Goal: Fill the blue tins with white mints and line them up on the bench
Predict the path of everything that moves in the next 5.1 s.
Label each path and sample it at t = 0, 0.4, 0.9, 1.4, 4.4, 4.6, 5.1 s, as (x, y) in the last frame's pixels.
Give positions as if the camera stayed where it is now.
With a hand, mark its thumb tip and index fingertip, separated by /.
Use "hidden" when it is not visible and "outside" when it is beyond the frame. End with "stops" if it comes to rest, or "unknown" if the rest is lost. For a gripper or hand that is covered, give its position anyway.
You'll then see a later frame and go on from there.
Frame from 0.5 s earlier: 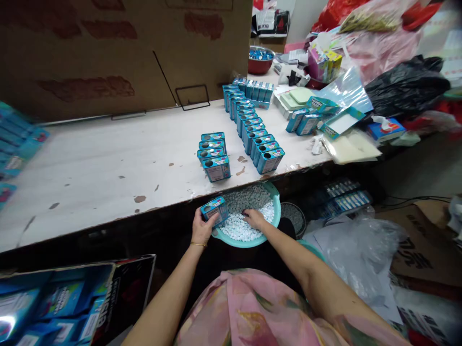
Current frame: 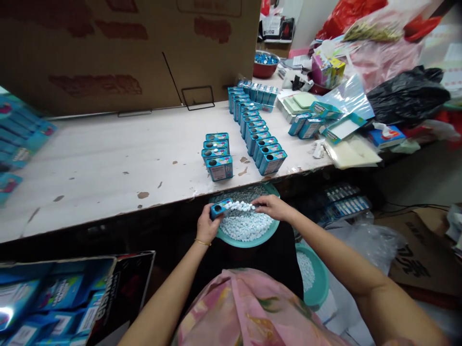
blue mint tin: (221, 209) (229, 212) (221, 212) (209, 212) (217, 152) stops
blue mint tin: hidden hidden hidden hidden outside outside (173, 286)
narrow metal scoop: (244, 207) (238, 207) (253, 204) (240, 212) (248, 216) stops
left hand: (222, 215)/(215, 206) (228, 216)/(225, 207) (220, 218)/(216, 209) (211, 218)/(203, 210) (4, 309)/outside (7, 305)/outside (166, 287)/(161, 259)
right hand: (255, 211)/(249, 206) (247, 211)/(247, 210) (267, 209)/(263, 204) (254, 217)/(249, 212) (254, 223)/(254, 217) stops

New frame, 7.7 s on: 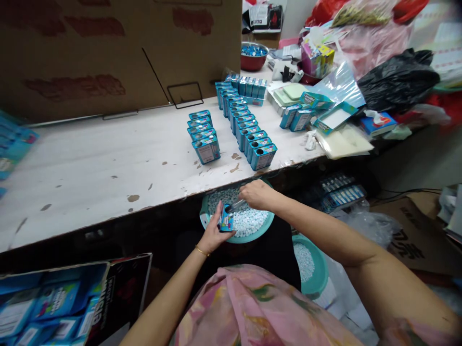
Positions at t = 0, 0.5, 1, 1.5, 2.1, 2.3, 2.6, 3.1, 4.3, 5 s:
blue mint tin: (227, 218) (213, 217) (204, 221) (202, 217) (213, 207) (220, 207) (222, 208) (207, 209) (222, 208) (208, 210)
narrow metal scoop: (238, 204) (260, 191) (244, 198) (241, 208) (237, 198) (234, 200) (232, 203) (247, 209) (229, 204) (241, 210)
left hand: (233, 230)/(221, 202) (223, 228)/(211, 205) (210, 222)/(201, 210) (202, 221)/(196, 212) (215, 212)/(211, 203) (219, 213)/(218, 203) (222, 214)/(221, 203) (209, 214)/(202, 206) (220, 214)/(220, 204) (208, 215)/(201, 207)
right hand: (245, 197)/(244, 199) (269, 192)/(268, 195) (249, 201)/(247, 201) (249, 209)/(243, 210) (254, 195)/(244, 198) (248, 194)/(244, 199) (240, 196)/(238, 200) (255, 208)/(251, 210) (240, 200)/(240, 204) (246, 210)/(241, 211)

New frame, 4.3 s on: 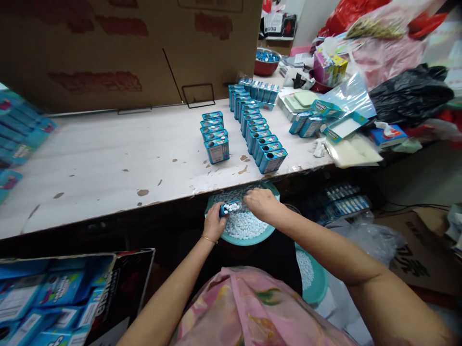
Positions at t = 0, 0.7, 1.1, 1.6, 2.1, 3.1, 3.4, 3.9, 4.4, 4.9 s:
blue mint tin: (229, 209) (215, 209) (209, 207) (228, 209) (225, 208) (225, 209) (226, 210) (219, 204) (217, 163) (217, 163)
narrow metal scoop: (238, 205) (246, 212) (240, 206) (235, 206) (253, 200) (240, 205) (234, 206) (259, 196) (255, 208) (248, 217)
left hand: (226, 215)/(227, 205) (214, 214)/(207, 206) (211, 213)/(205, 204) (225, 215)/(225, 205) (222, 214)/(221, 205) (224, 215)/(223, 204) (223, 216)/(223, 206) (218, 210)/(213, 199) (184, 183)/(171, 168) (110, 299)/(103, 286)
right hand: (248, 202)/(248, 206) (251, 213)/(246, 213) (255, 208)/(248, 206) (245, 203)/(245, 206) (271, 202)/(263, 203) (254, 202)/(248, 205) (244, 203)/(244, 205) (276, 197)/(266, 196) (271, 209)/(263, 208) (258, 218)/(256, 218)

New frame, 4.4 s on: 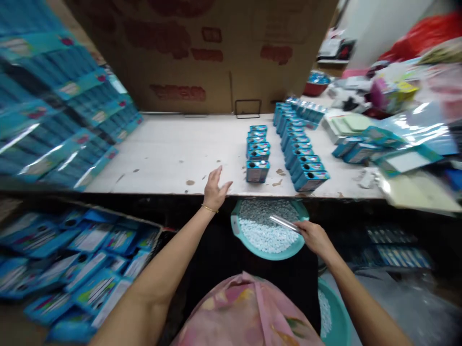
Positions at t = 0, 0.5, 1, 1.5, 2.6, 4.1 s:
blue mint tin: hidden (149, 250) (182, 239) (215, 250) (260, 218) (252, 215)
narrow metal scoop: (284, 223) (274, 229) (278, 231) (278, 227) (271, 216) (279, 217)
left hand: (228, 181)/(220, 166) (150, 260)/(147, 248) (177, 234)/(170, 216) (215, 257)/(211, 244) (258, 223)/(260, 213) (252, 221)/(248, 211)
right hand: (302, 228)/(292, 225) (285, 234)/(281, 233) (288, 234)/(281, 233) (289, 230)/(282, 229) (281, 214)/(278, 216) (291, 223)/(284, 219)

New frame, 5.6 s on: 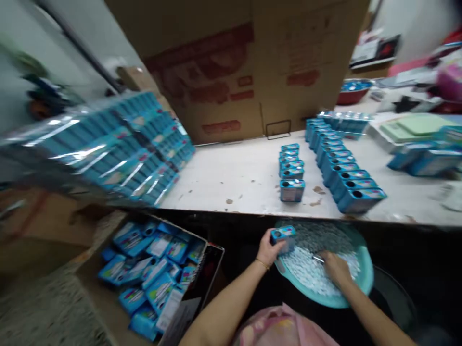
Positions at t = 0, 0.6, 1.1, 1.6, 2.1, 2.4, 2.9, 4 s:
blue mint tin: (284, 237) (285, 232) (295, 237) (282, 232) (274, 232) (286, 232) (293, 238) (284, 234)
narrow metal scoop: (318, 259) (319, 239) (314, 240) (331, 244) (301, 246) (317, 240) (313, 236) (313, 239)
left hand: (285, 243)/(279, 233) (289, 241)/(285, 230) (297, 245)/(296, 233) (287, 241)/(282, 230) (279, 235)/(272, 226) (290, 240)/(286, 229) (295, 245)/(295, 234) (288, 241)/(285, 230)
right hand: (328, 258)/(317, 256) (340, 245)/(327, 244) (334, 243)/(324, 243) (354, 250)/(343, 250) (316, 253)/(308, 248) (336, 247)/(324, 243) (327, 241)/(325, 245) (331, 245)/(321, 242)

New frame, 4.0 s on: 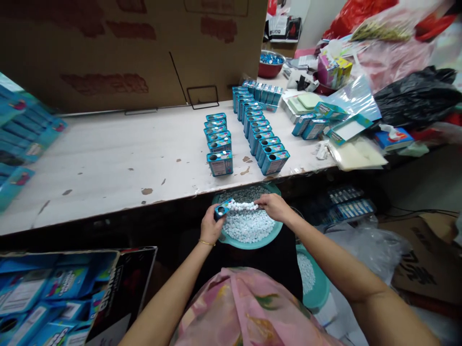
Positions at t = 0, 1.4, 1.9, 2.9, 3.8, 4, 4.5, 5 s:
blue mint tin: (222, 210) (217, 211) (234, 210) (222, 173) (221, 154) stops
blue mint tin: hidden hidden hidden hidden hidden (89, 321) (150, 264) (201, 229)
narrow metal scoop: (245, 206) (246, 211) (244, 206) (267, 206) (255, 211) (253, 211) (249, 216) (244, 211)
left hand: (224, 215)/(220, 205) (218, 219)/(213, 208) (232, 216)/(231, 206) (222, 179)/(211, 162) (64, 267)/(48, 267) (85, 342)/(79, 323) (144, 265)/(136, 248) (198, 223)/(195, 217)
right hand: (259, 206)/(252, 206) (260, 213)/(254, 212) (252, 206)/(251, 210) (282, 207)/(273, 208) (261, 217)/(262, 216) (259, 217)/(260, 215) (264, 215)/(260, 216) (251, 214)/(248, 214)

